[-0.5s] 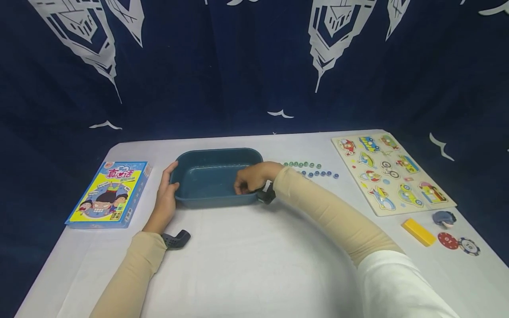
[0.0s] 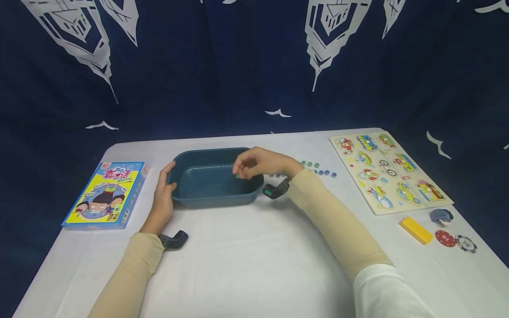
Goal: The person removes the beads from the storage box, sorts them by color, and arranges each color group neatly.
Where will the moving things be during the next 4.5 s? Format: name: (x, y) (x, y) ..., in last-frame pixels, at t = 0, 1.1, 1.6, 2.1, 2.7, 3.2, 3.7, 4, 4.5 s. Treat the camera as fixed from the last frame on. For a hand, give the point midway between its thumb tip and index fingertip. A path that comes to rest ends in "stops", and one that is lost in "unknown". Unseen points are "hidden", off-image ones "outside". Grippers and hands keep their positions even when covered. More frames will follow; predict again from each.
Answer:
green glass bead: (239, 175) (322, 146) (323, 161) stops
right hand: (245, 175) (329, 146) (331, 160) (329, 162) (322, 146) (266, 160) (239, 189) (246, 192) (253, 191)

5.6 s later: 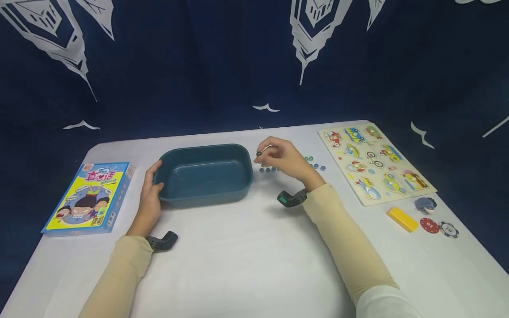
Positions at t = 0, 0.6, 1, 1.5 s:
blue glass bead: (258, 154) (318, 149) (328, 163) (328, 167)
right hand: (265, 156) (325, 151) (334, 163) (334, 169)

